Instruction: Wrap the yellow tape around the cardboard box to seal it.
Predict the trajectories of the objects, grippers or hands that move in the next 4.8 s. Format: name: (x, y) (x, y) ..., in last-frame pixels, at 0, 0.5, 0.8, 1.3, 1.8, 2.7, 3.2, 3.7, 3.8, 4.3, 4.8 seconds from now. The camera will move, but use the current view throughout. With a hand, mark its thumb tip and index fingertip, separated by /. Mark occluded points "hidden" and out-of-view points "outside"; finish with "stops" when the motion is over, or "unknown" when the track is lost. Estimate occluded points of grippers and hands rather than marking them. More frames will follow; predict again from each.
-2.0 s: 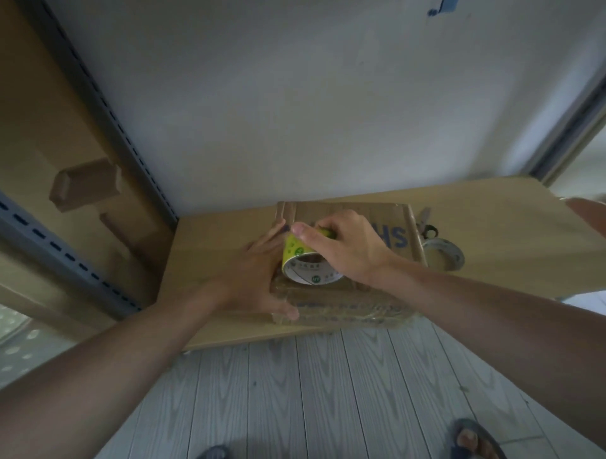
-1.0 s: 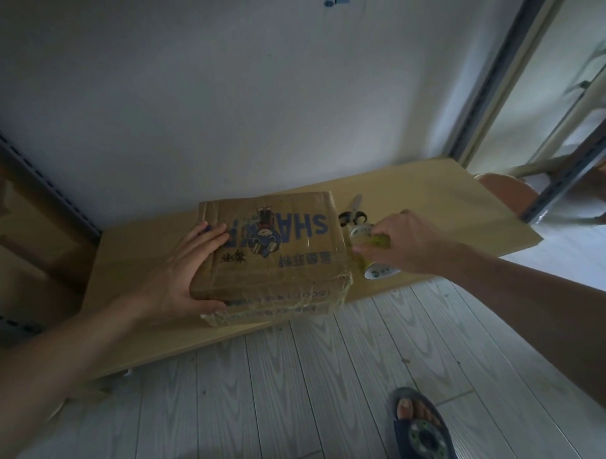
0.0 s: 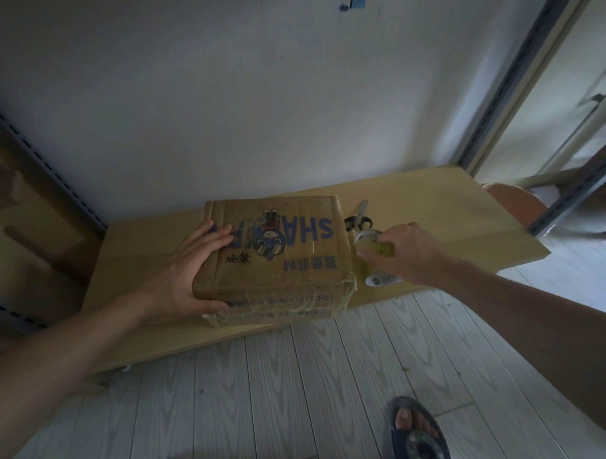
brown cardboard box: (276, 257) (276, 257) (241, 244) (173, 246) (143, 241) (150, 241) (177, 233) (259, 258) (258, 258) (265, 255) (266, 252)
yellow tape roll: (381, 262) (371, 277) (327, 235) (213, 195) (226, 190) (243, 263) (244, 227) (236, 239) (237, 241) (317, 227) (364, 241)
left hand: (233, 306)/(233, 237) (215, 236)/(206, 235) (163, 247)/(177, 254) (181, 206)/(191, 150) (128, 234)/(132, 175) (137, 201)/(123, 173) (198, 188)/(141, 136) (218, 260)/(211, 201) (240, 290)/(236, 219) (244, 296)/(230, 221) (248, 294)/(230, 220)
right hand: (358, 251)/(387, 264) (354, 253)/(375, 276) (336, 190)/(357, 230) (204, 144)/(234, 181) (202, 138)/(246, 169) (229, 228)/(259, 258) (238, 191)/(255, 228) (223, 204)/(253, 235) (220, 207)/(254, 238) (299, 193)/(333, 213) (332, 225)/(367, 231)

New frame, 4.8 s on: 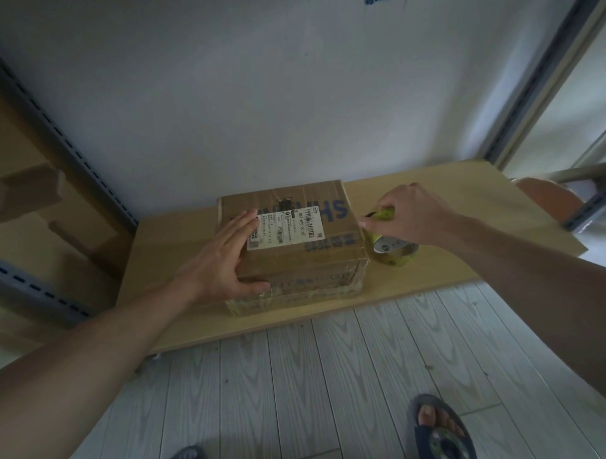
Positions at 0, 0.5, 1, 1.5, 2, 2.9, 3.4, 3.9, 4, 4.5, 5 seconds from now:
brown cardboard box: (292, 246) (295, 246) (264, 233) (225, 226) (209, 226) (194, 226) (184, 231) (263, 237) (290, 249) (291, 252) (300, 250)
yellow tape roll: (390, 235) (381, 240) (327, 190) (258, 159) (200, 167) (271, 234) (239, 225) (261, 197) (248, 233) (251, 235) (353, 216)
left hand: (275, 285)/(257, 215) (258, 235)/(234, 204) (189, 244)/(207, 253) (209, 181)/(202, 132) (206, 208)/(197, 157) (179, 210)/(167, 155) (114, 180)/(126, 201) (209, 241)/(223, 250) (225, 244)/(233, 248) (272, 250)/(242, 203) (271, 259)/(235, 210)
right hand: (358, 219)/(393, 225) (360, 225)/(377, 241) (338, 138)/(354, 181) (261, 113)/(279, 138) (183, 101)/(233, 150) (260, 203)/(286, 229) (233, 197)/(262, 225) (256, 162)/(275, 195) (240, 196)/(260, 223) (231, 204)/(259, 228) (315, 190)/(350, 209)

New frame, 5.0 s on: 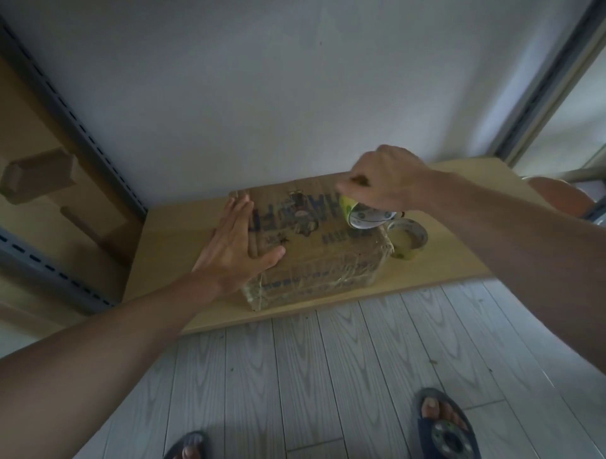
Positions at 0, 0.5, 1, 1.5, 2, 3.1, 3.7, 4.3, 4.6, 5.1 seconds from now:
brown cardboard box: (311, 239) (312, 238) (312, 239) (309, 238) (270, 224) (203, 229) (208, 225) (214, 225) (234, 216) (279, 244)
yellow tape roll: (366, 205) (397, 200) (421, 212) (401, 235) (347, 186) (195, 168) (311, 199) (287, 224) (300, 192) (262, 210)
left hand: (282, 246)/(247, 198) (281, 245)/(249, 198) (279, 244)/(250, 198) (253, 220)/(236, 210) (192, 235)/(203, 248) (212, 210)/(207, 157) (208, 210)/(195, 155) (177, 173)/(191, 187) (181, 186)/(205, 200) (203, 239)/(209, 206)
right hand: (329, 179)/(363, 198) (370, 195)/(403, 193) (395, 202)/(431, 207) (380, 218)/(400, 229) (343, 144)/(363, 172) (202, 107)/(231, 161) (290, 166)/(319, 182) (279, 190)/(295, 219) (307, 146)/(319, 185) (268, 175)/(277, 207)

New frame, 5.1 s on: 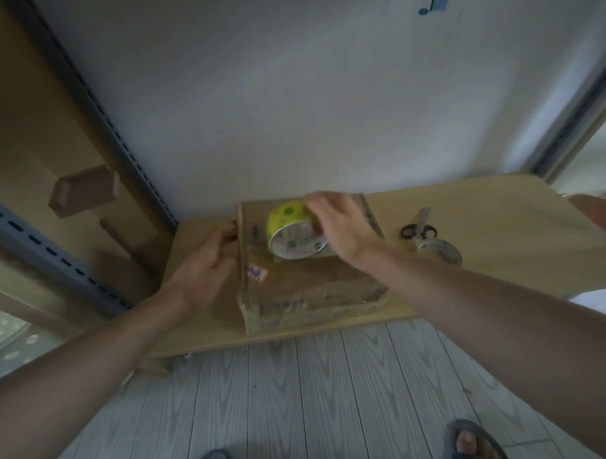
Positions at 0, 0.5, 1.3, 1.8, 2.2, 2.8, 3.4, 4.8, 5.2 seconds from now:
brown cardboard box: (311, 263) (318, 269) (325, 266) (324, 266) (322, 266) (325, 235) (269, 241) (252, 240) (301, 240)
yellow tape roll: (297, 231) (289, 243) (416, 230) (433, 244) (415, 260) (400, 179) (257, 163) (328, 219) (329, 189)
left hand: (237, 257)/(242, 223) (303, 273)/(274, 223) (300, 265)/(272, 223) (301, 267)/(272, 222) (273, 245)/(250, 231) (246, 241)/(257, 255) (268, 192)/(248, 147) (207, 202)/(226, 209) (234, 227)/(243, 240)
right hand: (305, 196)/(312, 228) (289, 208)/(307, 241) (389, 206)/(425, 220) (405, 222)/(435, 233) (398, 235)/(415, 256) (428, 123)/(410, 162) (273, 111)/(271, 159) (326, 177)/(334, 213) (332, 147)/(345, 182)

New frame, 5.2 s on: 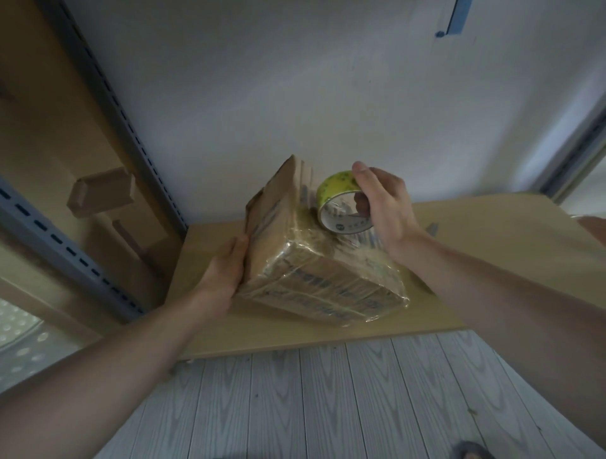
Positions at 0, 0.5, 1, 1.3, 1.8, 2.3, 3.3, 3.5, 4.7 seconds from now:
brown cardboard box: (312, 251) (310, 268) (323, 272) (326, 274) (327, 272) (326, 273) (315, 250) stops
yellow tape roll: (346, 203) (271, 240) (280, 242) (332, 242) (448, 261) (429, 278) (311, 181) (316, 183) (432, 224)
left hand: (247, 235)/(255, 248) (280, 262)/(268, 213) (298, 264)/(269, 219) (303, 270)/(260, 220) (308, 271)/(267, 220) (283, 247)/(269, 220) (258, 264)/(265, 264) (249, 187)/(236, 170) (325, 233)/(292, 170)
right hand: (351, 162)/(361, 196) (257, 212)/(279, 236) (289, 206)/(301, 241) (327, 191)/(349, 231) (426, 228)/(458, 250) (413, 253)/(436, 274) (328, 137)/(327, 183) (337, 139)/(332, 186) (426, 186)/(457, 204)

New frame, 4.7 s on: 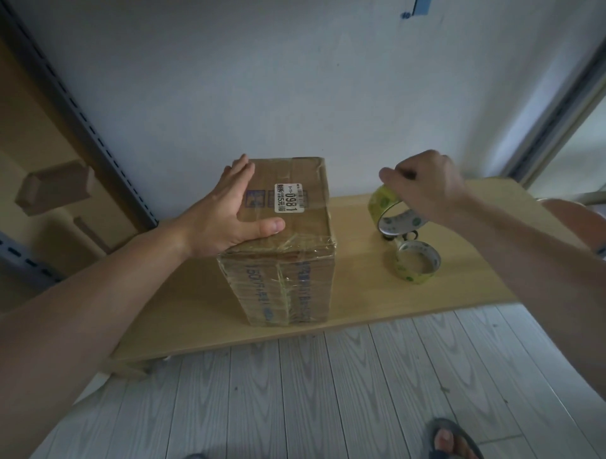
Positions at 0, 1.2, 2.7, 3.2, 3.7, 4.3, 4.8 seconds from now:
brown cardboard box: (281, 241) (270, 265) (275, 265) (265, 257) (307, 237) (263, 242) (250, 242)
yellow tape roll: (397, 210) (253, 235) (364, 258) (361, 234) (355, 166) (256, 165) (328, 189)
left hand: (286, 223)/(254, 159) (197, 248)/(211, 239) (229, 241)/(212, 231) (195, 242)/(206, 262) (240, 252)/(244, 262) (273, 211)/(257, 164) (255, 208)/(236, 168)
right hand: (391, 173)/(419, 190) (247, 200)/(264, 232) (351, 233)/(371, 259) (365, 194)/(382, 228) (376, 125)/(371, 158) (267, 114)/(276, 165) (307, 148)/(326, 172)

